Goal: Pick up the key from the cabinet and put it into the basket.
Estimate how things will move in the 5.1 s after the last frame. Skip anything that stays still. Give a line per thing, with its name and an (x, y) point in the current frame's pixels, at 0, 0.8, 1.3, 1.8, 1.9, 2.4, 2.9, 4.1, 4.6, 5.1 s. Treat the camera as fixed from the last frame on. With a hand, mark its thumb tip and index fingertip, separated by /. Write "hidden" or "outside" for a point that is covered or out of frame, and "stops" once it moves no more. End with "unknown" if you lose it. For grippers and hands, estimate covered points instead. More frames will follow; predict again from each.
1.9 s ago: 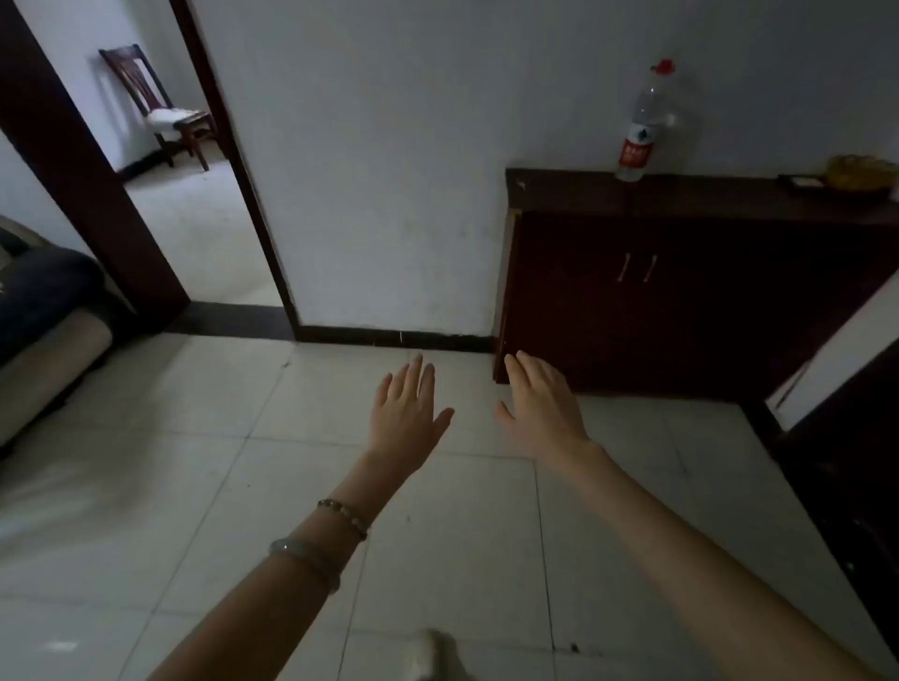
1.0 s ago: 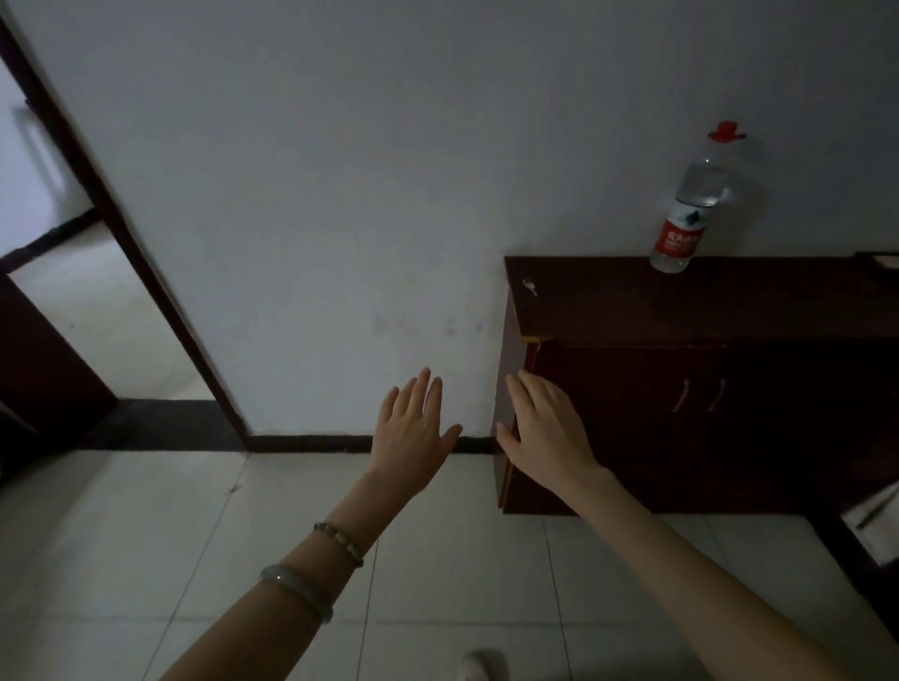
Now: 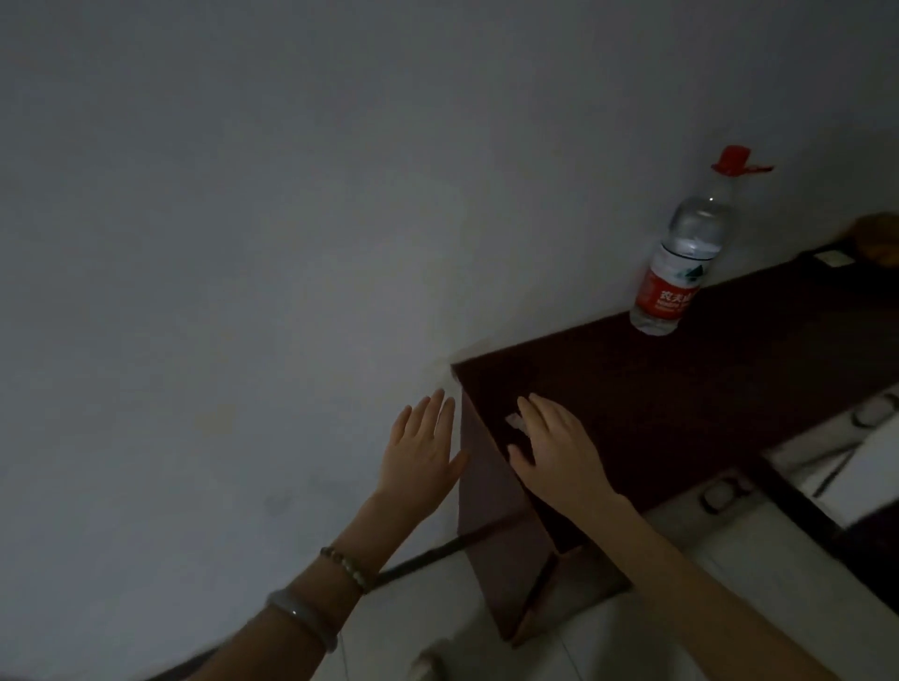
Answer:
silver key: (517, 423) (514, 421) (527, 422) (613, 455) (657, 478) outside outside outside outside outside
left hand: (471, 444)/(449, 394) (494, 446)/(497, 403) (494, 446)/(497, 402) (558, 458)/(556, 419) (590, 473)/(587, 431) outside/(893, 581) outside outside outside outside
right hand: (512, 445)/(522, 400) (519, 421)/(511, 408) (534, 406)/(529, 405) (635, 440)/(628, 436) (678, 466)/(674, 461) outside outside outside outside outside

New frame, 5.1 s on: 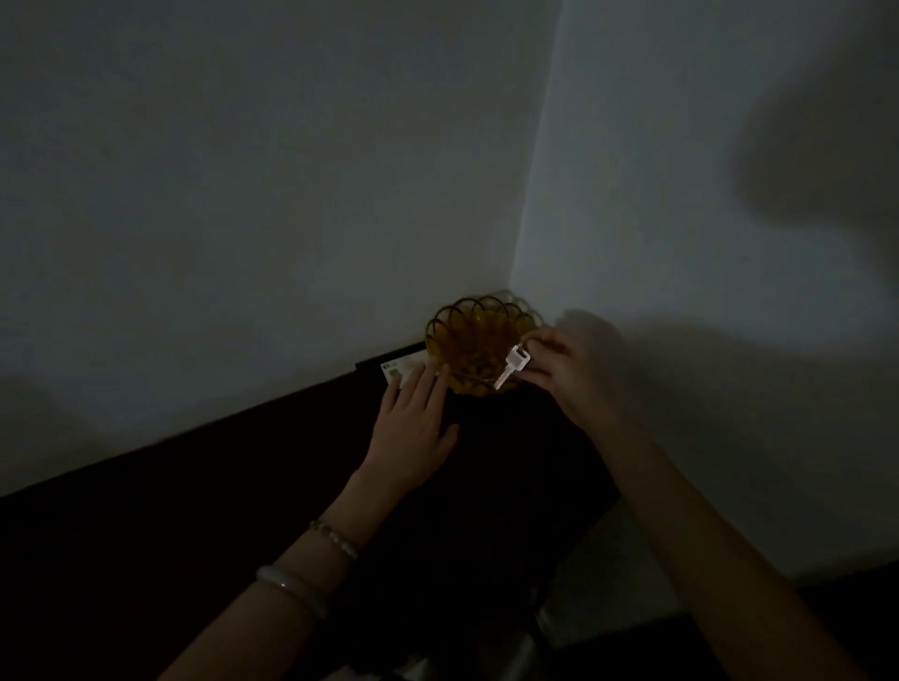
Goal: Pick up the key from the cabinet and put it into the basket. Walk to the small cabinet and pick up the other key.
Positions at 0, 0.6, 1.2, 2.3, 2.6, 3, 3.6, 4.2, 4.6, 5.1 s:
silver key: (513, 364) (482, 357) (478, 353) hidden hidden hidden hidden hidden hidden hidden
left hand: (457, 422)/(443, 362) (454, 403)/(453, 357) (451, 398)/(439, 346) outside/(413, 625) outside unknown
right hand: (526, 346)/(518, 345) (480, 339)/(471, 344) (497, 331)/(496, 317) outside/(504, 588) outside unknown

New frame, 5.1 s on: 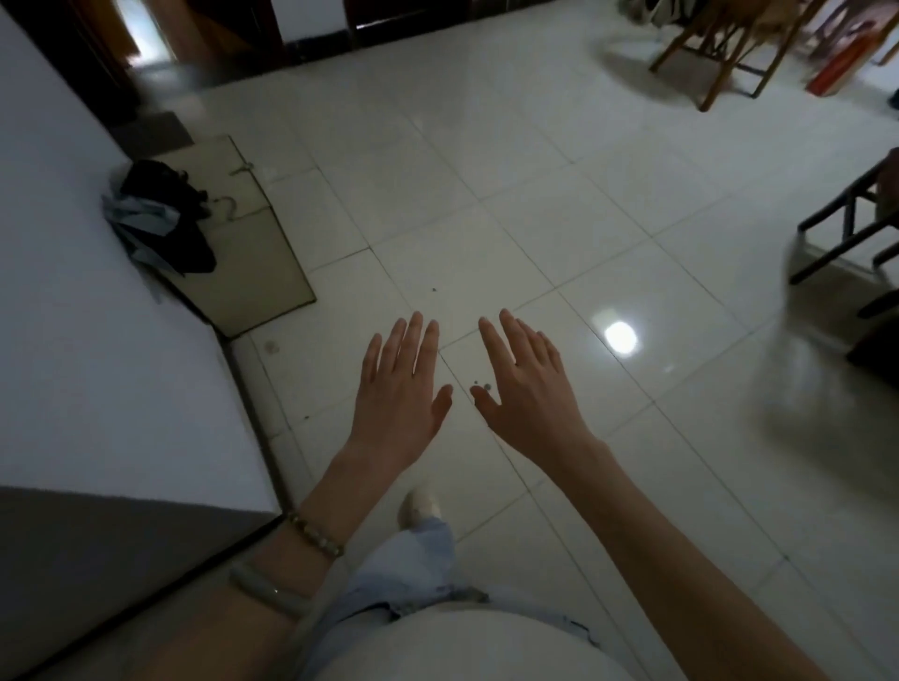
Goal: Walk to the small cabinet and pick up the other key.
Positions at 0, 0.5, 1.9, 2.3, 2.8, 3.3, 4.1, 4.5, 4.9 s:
brass key with ring: (242, 168) (242, 168) (242, 168) (242, 168) (242, 168) (242, 168) (237, 168) (213, 98) outside
left hand: (451, 380)/(428, 318) (406, 223)/(378, 174) (249, 21)/outside (206, 17)/(173, 16) (187, 34)/(151, 31) (242, 107)/(222, 119) (264, 174)/(251, 187) (234, 124)/(214, 134) (209, 30)/(191, 39)
right hand: (471, 386)/(487, 315) (425, 224)/(429, 168) (265, 16)/outside (225, 12)/outside (197, 8)/outside (234, 94)/(217, 99) (247, 160)/(245, 165) (208, 95)/(204, 100) outside

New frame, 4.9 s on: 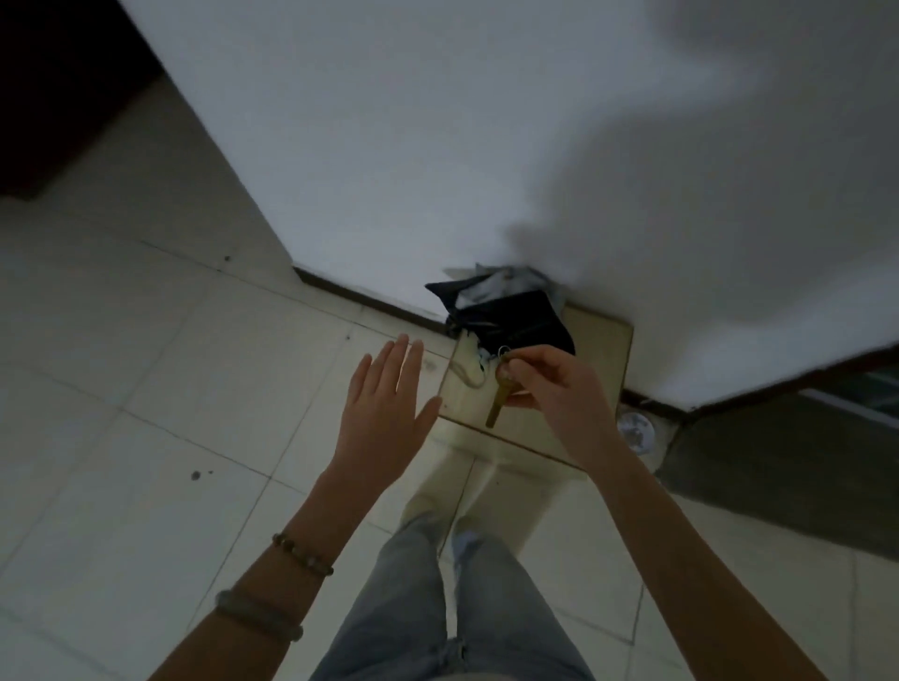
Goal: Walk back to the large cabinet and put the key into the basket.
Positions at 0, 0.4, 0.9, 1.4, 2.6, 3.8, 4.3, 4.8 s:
brass key with ring: (501, 389) (383, 427) (157, 419) outside outside outside outside outside
left hand: (438, 395)/(414, 343) (329, 451)/(273, 405) (120, 472)/(34, 452) outside outside outside outside outside
right hand: (511, 364)/(502, 361) (377, 392)/(363, 403) (140, 390)/(122, 401) outside outside outside outside outside

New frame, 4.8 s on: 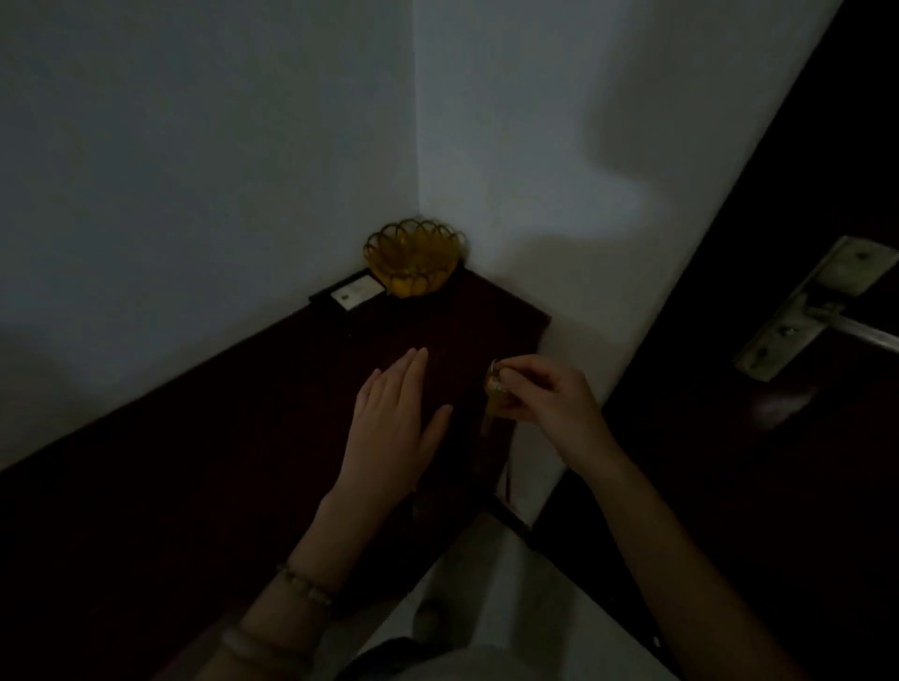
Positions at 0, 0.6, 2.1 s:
brass key with ring: (493, 397) (439, 237) (412, 242)
left hand: (447, 406)/(422, 349) (412, 288)/(392, 252) (392, 275)/(370, 238)
right hand: (501, 370)/(490, 369) (446, 224)/(441, 219) (424, 255)/(425, 208)

